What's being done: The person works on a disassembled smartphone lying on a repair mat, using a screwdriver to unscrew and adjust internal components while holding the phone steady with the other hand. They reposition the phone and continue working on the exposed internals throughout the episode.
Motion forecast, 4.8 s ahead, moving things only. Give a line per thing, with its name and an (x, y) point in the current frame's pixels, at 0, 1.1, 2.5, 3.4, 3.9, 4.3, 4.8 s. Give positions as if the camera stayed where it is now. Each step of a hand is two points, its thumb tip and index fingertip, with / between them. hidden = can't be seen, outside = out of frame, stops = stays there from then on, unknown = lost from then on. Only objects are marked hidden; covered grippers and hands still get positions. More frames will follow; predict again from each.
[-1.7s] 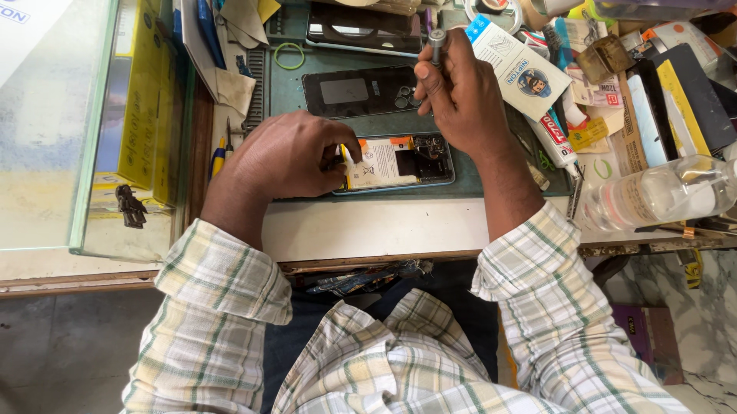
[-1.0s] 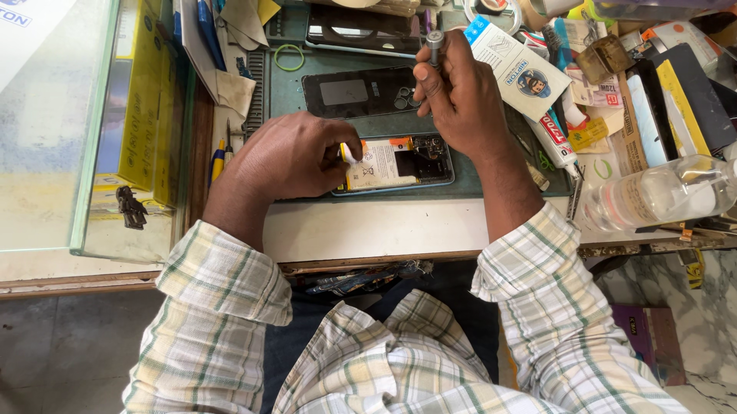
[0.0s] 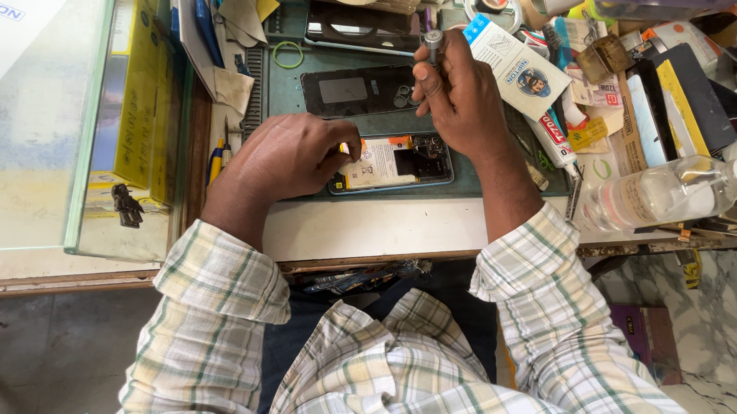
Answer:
grey metal precision screwdriver: (434, 54) (426, 62) (389, 132) (388, 133) (387, 134) (391, 108) (381, 106)
left hand: (338, 157)/(345, 148) (335, 156)/(343, 152) (333, 160)/(342, 154) (333, 153)/(335, 145) (330, 161)/(329, 144) (327, 160)/(346, 152) (321, 161)/(325, 151)
right hand: (415, 65)/(423, 55) (410, 72)/(415, 62) (372, 173)/(385, 140) (372, 171)/(386, 140) (369, 169)/(386, 139) (387, 119)/(386, 112) (373, 129)/(378, 95)

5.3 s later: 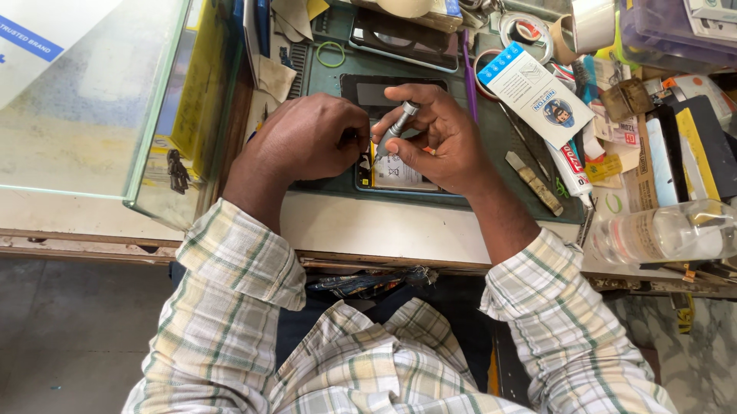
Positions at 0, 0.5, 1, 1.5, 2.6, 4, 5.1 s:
grey metal precision screwdriver: (395, 129) (391, 131) (393, 137) (395, 137) (391, 135) (393, 135) (447, 82)
left hand: (351, 143)/(356, 141) (349, 138)/(350, 140) (347, 138)/(351, 141) (354, 141)/(352, 138) (343, 134)/(347, 134) (347, 134)/(350, 133) (351, 159)/(360, 147)
right hand: (387, 148)/(389, 94) (382, 150)/(381, 96) (378, 155)/(382, 106) (376, 155)/(374, 103) (403, 152)/(375, 86) (377, 154)/(376, 93) (425, 99)/(451, 45)

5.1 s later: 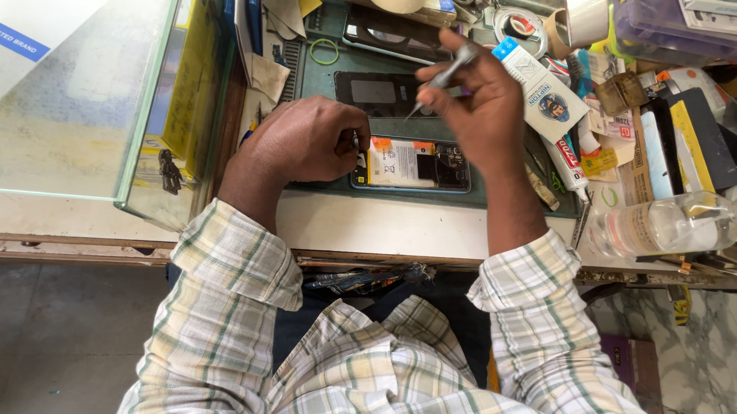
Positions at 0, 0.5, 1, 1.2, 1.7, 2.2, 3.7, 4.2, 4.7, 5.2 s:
grey metal precision screwdriver: (442, 78) (494, 66) (493, 63) (464, 76) (388, 136) (384, 138) (384, 150) (379, 144) stops
left hand: (347, 157)/(356, 145) (345, 148)/(355, 139) (342, 145)/(353, 138) (343, 149)/(353, 138) (357, 161)/(356, 135) stops
right hand: (420, 96)/(445, 41) (476, 66)/(496, 58) (479, 59)/(492, 53) (449, 81)/(454, 68) (376, 162)/(385, 115) (372, 165)/(379, 113) (370, 177)/(363, 119) (387, 157)/(357, 111) (390, 154)/(362, 116) (391, 150)/(364, 114)

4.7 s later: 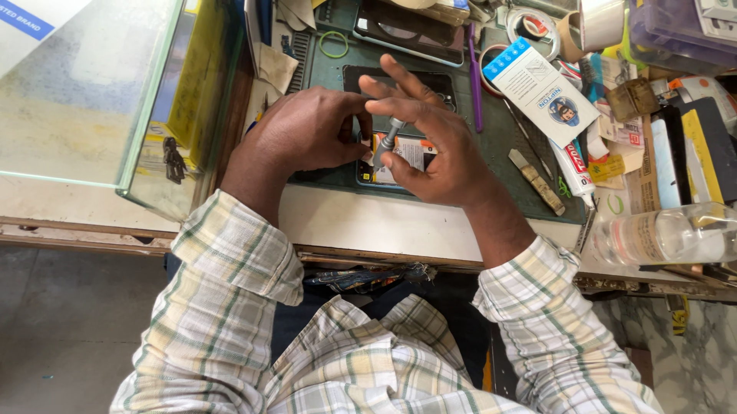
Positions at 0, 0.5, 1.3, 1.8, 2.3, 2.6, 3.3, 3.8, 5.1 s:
grey metal precision screwdriver: (387, 143) (387, 142) (386, 142) (395, 124) (388, 139) (389, 136) (432, 89) (492, 62) (386, 130)
right hand: (396, 152)/(370, 112) (398, 147)/(372, 109) (376, 166)/(369, 102) (394, 141)/(397, 66) (386, 157)/(375, 94) (387, 154)/(380, 87) (420, 103)/(440, 42) (476, 63)/(492, 58) (371, 155)/(382, 92)

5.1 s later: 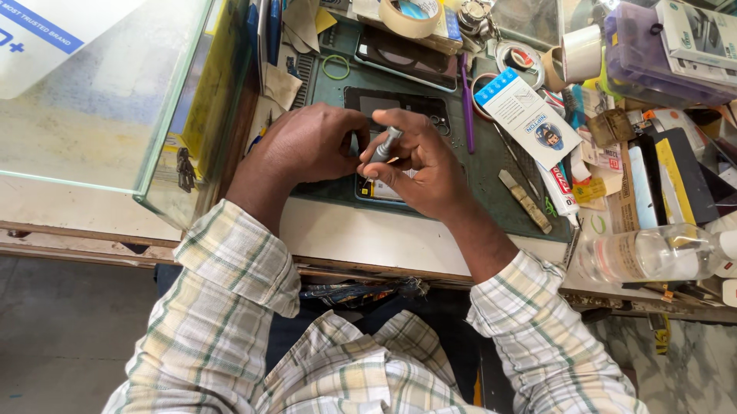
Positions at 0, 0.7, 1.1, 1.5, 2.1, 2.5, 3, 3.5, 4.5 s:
grey metal precision screwdriver: (383, 149) (381, 158) (379, 157) (374, 159) (377, 158) (375, 158) (376, 157) (376, 154) (485, 94)
left hand: (361, 166)/(360, 143) (364, 167)/(361, 139) (362, 166)/(356, 138) (357, 165)/(357, 146) (357, 166)/(358, 145) (358, 164)/(358, 147) (358, 165)/(359, 147) (357, 168)/(360, 138) (357, 138)/(355, 134)
right hand: (368, 173)/(381, 114) (372, 177)/(374, 134) (370, 174)/(367, 128) (385, 167)/(363, 122) (394, 163)/(370, 124) (387, 158)/(369, 120) (389, 159)/(370, 123) (375, 167)/(374, 108) (479, 92)/(522, 47)

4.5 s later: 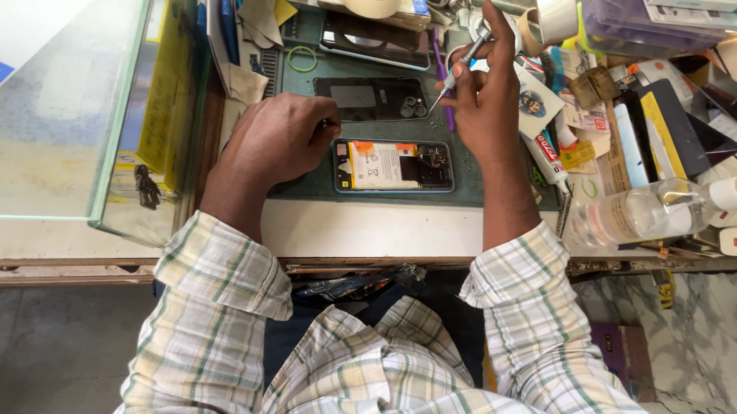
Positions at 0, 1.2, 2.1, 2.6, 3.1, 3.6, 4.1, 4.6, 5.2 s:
grey metal precision screwdriver: (459, 67) (464, 72) (477, 59) (446, 99) (439, 102) (433, 105) (431, 110) (432, 109) (471, 81)
left hand: (333, 128)/(332, 124) (338, 140)/(334, 127) (386, 183)/(396, 152) (397, 173)/(398, 165) (400, 187)/(380, 169) (400, 173)/(410, 152) (404, 168)/(396, 163) (408, 166)/(398, 162) (401, 168)/(394, 163)
right hand: (454, 66)/(492, 13) (446, 78)/(463, 62) (460, 62)/(466, 54) (439, 109)/(436, 103) (433, 114)/(431, 104) (421, 111)/(430, 103) (418, 116)/(426, 105) (420, 116)/(427, 106) (461, 85)/(467, 67)

